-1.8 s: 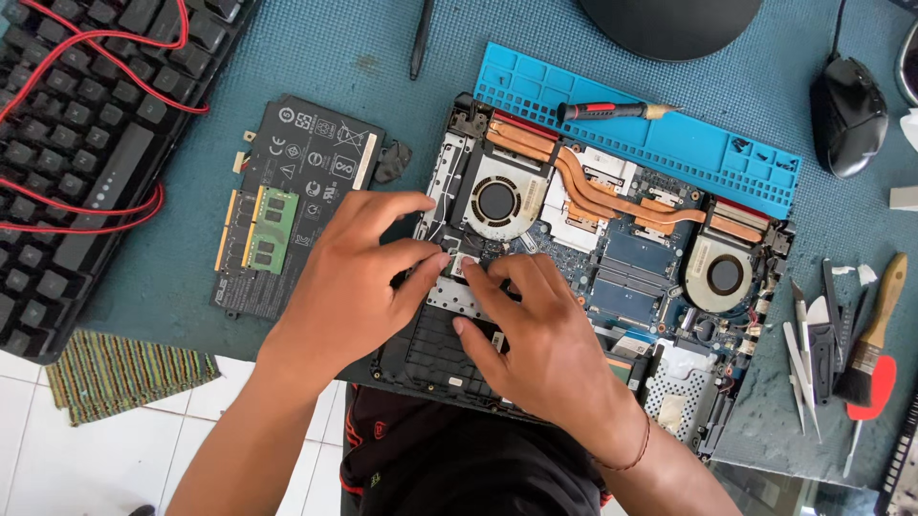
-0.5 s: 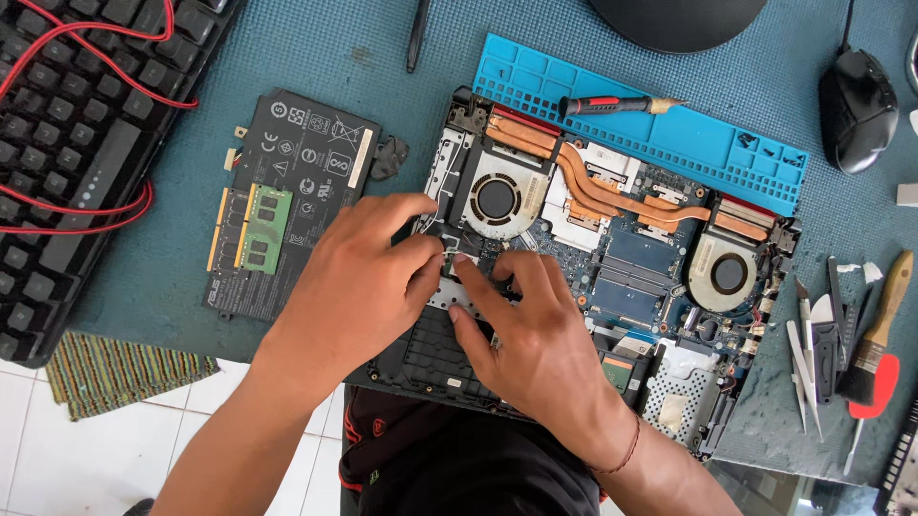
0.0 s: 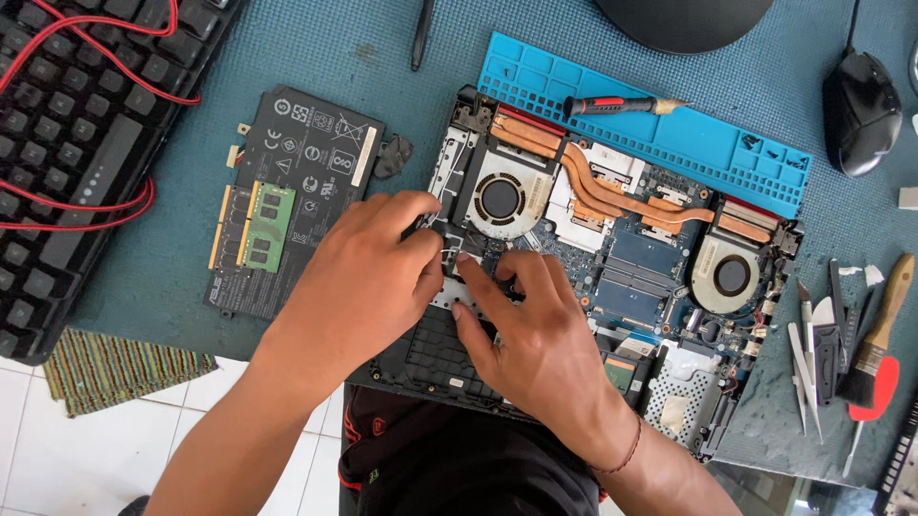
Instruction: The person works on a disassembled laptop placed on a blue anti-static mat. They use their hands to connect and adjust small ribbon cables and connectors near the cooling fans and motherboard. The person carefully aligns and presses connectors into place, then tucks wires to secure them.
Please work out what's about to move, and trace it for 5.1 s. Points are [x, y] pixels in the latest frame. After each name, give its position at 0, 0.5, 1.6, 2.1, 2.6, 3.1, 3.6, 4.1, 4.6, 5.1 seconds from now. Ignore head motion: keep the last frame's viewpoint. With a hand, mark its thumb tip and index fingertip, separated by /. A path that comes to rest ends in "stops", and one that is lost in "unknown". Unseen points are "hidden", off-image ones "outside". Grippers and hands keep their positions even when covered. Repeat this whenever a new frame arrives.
left hand: [433, 253]/[417, 263] [433, 252]/[419, 263] [435, 254]/[416, 271] [432, 259]/[416, 273] [440, 252]/[436, 251] [437, 249]/[436, 256] [439, 249]/[438, 256] [440, 248]/[440, 252] [443, 251]/[433, 256] [440, 252]/[431, 260]
right hand: [456, 305]/[461, 262] [456, 306]/[461, 266] [470, 286]/[462, 253] [494, 282]/[468, 262] [479, 284]/[460, 254] [481, 272]/[470, 268] stops

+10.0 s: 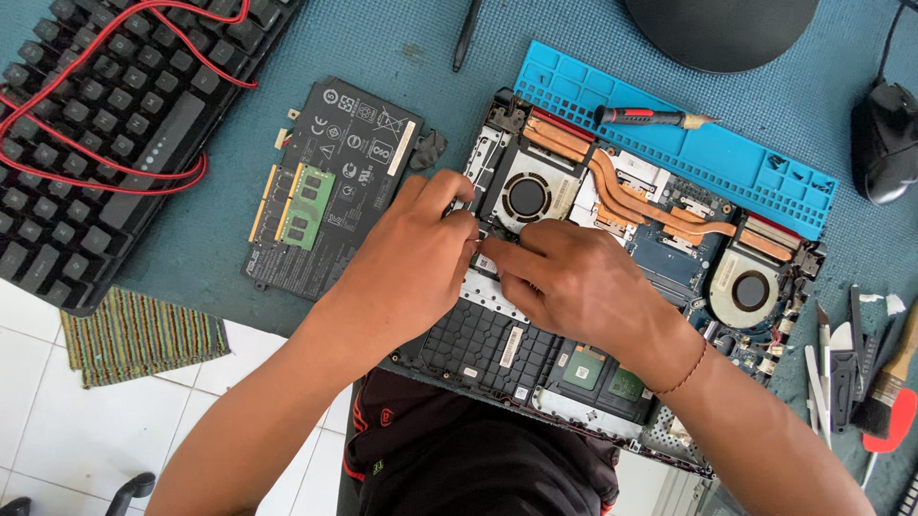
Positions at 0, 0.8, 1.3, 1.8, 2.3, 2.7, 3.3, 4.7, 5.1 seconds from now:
left hand: [469, 235]/[461, 246] [437, 248]/[459, 247] [444, 243]/[457, 248] [456, 240]/[459, 250] [462, 238]/[458, 247] [461, 239]/[458, 248] [462, 238]/[459, 245] [432, 250]/[456, 246] [453, 238]/[464, 243]

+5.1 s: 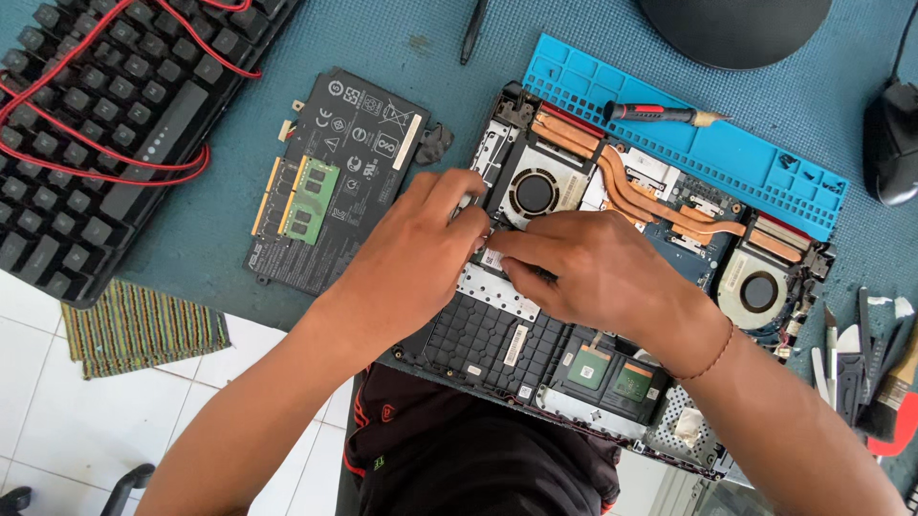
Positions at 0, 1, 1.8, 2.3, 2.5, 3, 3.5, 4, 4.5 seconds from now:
left hand: [458, 233]/[469, 238] [466, 230]/[467, 242] [454, 236]/[462, 244] [450, 231]/[462, 243] [450, 234]/[463, 241] [448, 232]/[458, 244] [441, 237]/[464, 242] stops

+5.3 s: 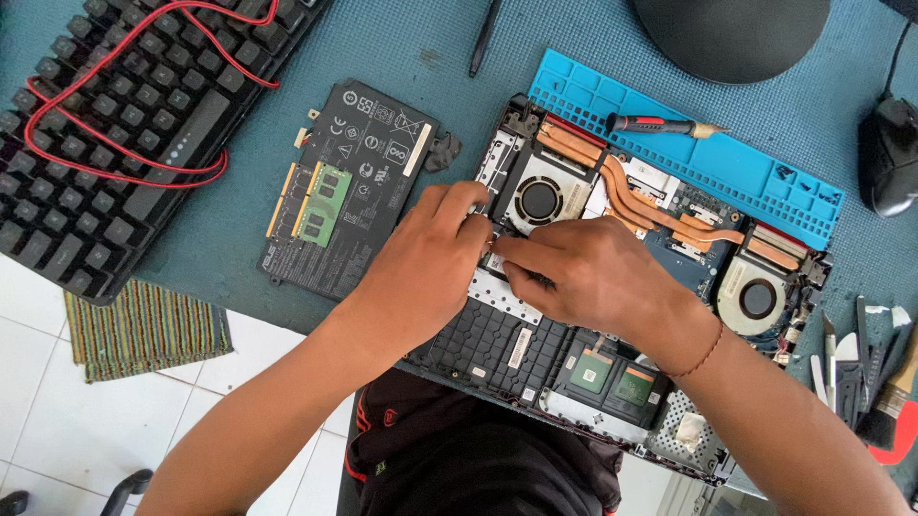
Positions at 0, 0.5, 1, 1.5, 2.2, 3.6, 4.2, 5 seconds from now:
thin antenna wire: [493, 228] [495, 228] [490, 220] [485, 215] [479, 214] [490, 232] [488, 232] [494, 226]
right hand: [511, 257]/[500, 259] [511, 242]/[521, 237] [502, 231]/[526, 237] [504, 227]/[529, 223] [501, 240]/[525, 249] [513, 269]/[501, 257] stops

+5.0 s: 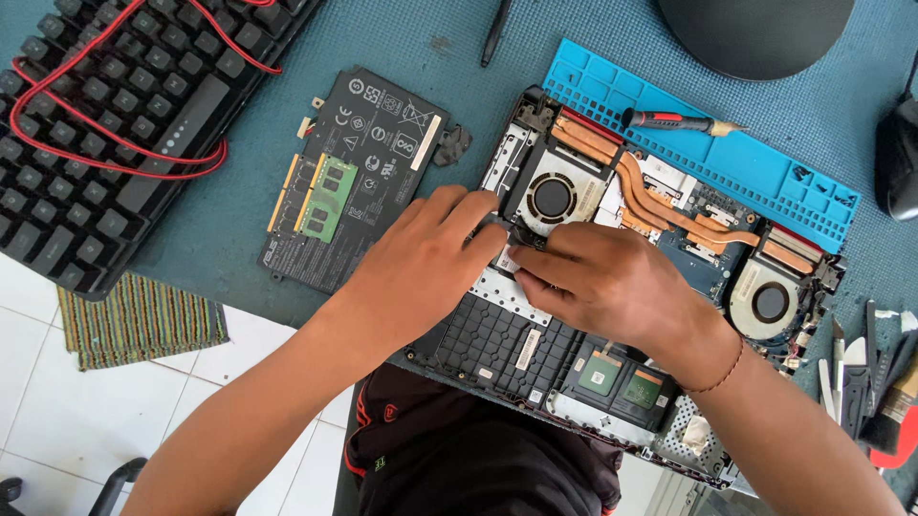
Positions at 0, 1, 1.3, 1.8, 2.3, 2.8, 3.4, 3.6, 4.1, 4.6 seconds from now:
left hand: [470, 238]/[482, 246] [476, 241]/[488, 236] [473, 239]/[488, 235] [475, 247]/[490, 238] [489, 266]/[488, 253] [470, 242]/[481, 247] [474, 230]/[475, 250] [470, 233]/[473, 254] stops
right hand: [520, 269]/[518, 261] [519, 265]/[516, 262] [520, 262]/[516, 264] [522, 261]/[520, 263] [520, 264]/[510, 260] [518, 268]/[513, 259] [509, 241]/[523, 237] [510, 245]/[524, 239] [515, 245]/[532, 243] [514, 248]/[531, 244]

